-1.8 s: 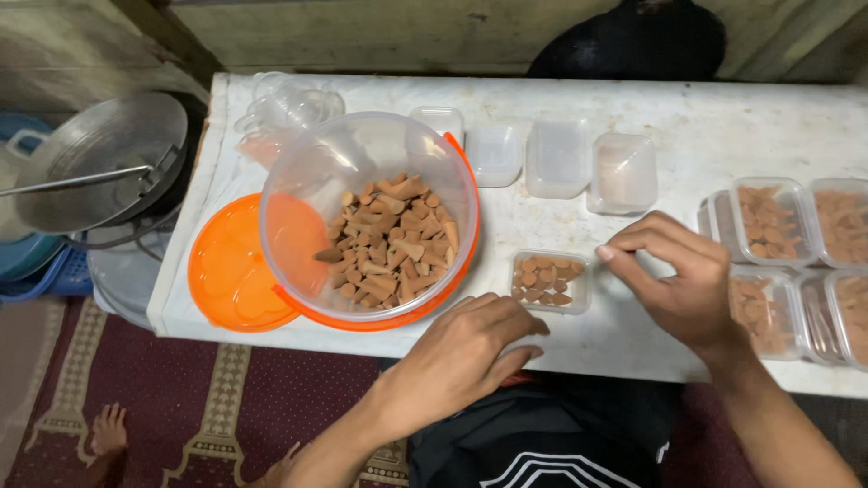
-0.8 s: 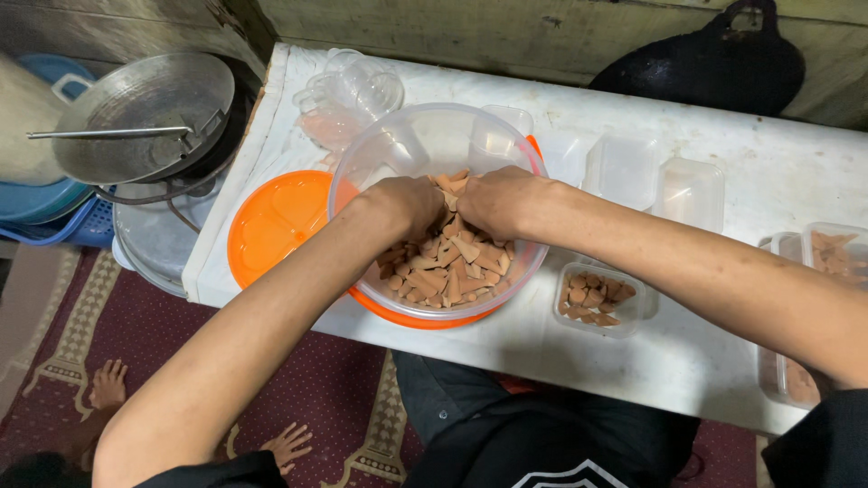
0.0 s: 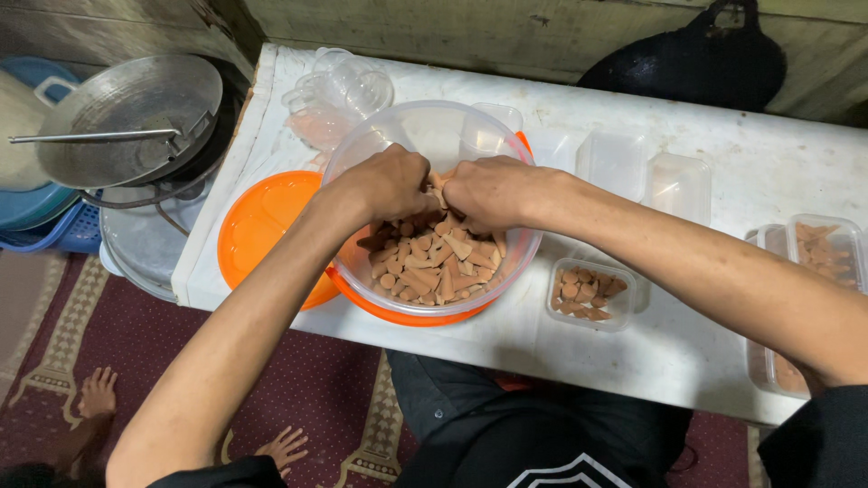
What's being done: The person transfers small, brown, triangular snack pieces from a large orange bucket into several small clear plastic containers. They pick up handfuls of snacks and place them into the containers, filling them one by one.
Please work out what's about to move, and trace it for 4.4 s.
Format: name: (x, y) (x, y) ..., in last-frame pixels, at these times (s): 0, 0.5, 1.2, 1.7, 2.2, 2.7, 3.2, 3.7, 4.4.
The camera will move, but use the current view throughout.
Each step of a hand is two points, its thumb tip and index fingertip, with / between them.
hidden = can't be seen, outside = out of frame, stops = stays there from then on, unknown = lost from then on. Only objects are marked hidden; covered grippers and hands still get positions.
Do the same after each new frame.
brown cone-shaped snack piece: hidden hidden hidden hidden (474, 221) (689, 270) (647, 305) (629, 300) (622, 300)
brown cone-shaped snack piece: hidden hidden hidden hidden (426, 228) (641, 293) hidden hidden hidden
left hand: (435, 212)/(414, 198) (405, 202)/(407, 199) (380, 199)/(391, 193) (374, 198)/(385, 193) (417, 229)/(420, 222) (633, 294)/(650, 287) (615, 305)/(615, 300) (614, 301)/(614, 290) (607, 298)/(607, 297)
right hand: (472, 229)/(472, 214) (487, 204)/(487, 204) (465, 244)/(477, 229) (484, 259)/(484, 239) (487, 230)/(490, 224) (688, 280)/(681, 253) (649, 311)/(645, 297) (636, 309)/(634, 301) (632, 309)/(632, 303)

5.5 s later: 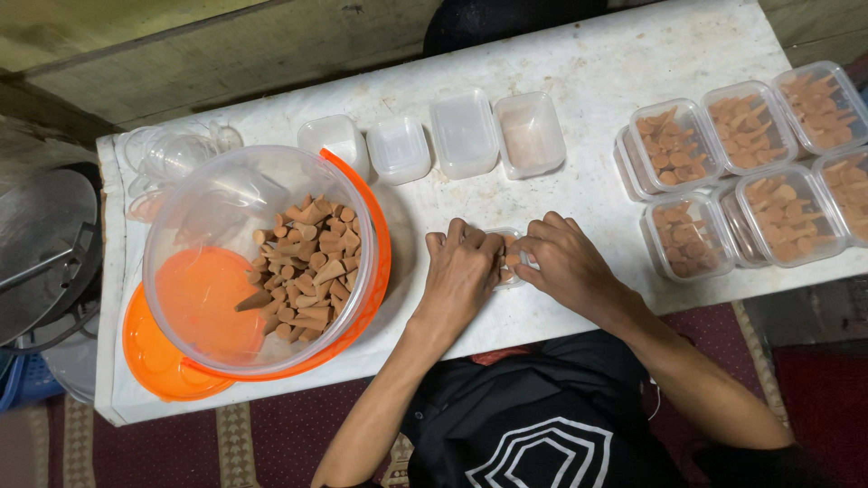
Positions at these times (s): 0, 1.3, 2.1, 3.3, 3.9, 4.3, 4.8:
left hand: (493, 266)/(494, 261) (487, 259)/(488, 259) (326, 358)/(336, 336) (248, 292)/(258, 274) (249, 314)/(265, 287) (304, 289)/(296, 269) (297, 280)/(283, 277)
right hand: (522, 265)/(519, 256) (520, 255)/(517, 250) (453, 220)/(484, 223) (336, 242)/(335, 228) (332, 261)/(332, 247) (348, 256)/(339, 245) (341, 245)/(340, 237)

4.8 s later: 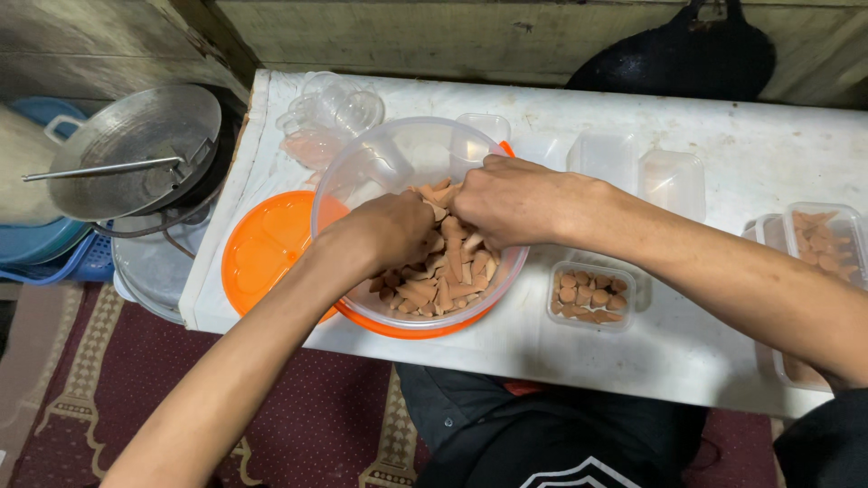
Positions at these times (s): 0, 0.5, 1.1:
left hand: (424, 254)/(409, 246) (422, 254)/(405, 251) (459, 287)/(463, 267)
right hand: (491, 236)/(492, 227) (508, 230)/(516, 217) (507, 218)/(514, 213)

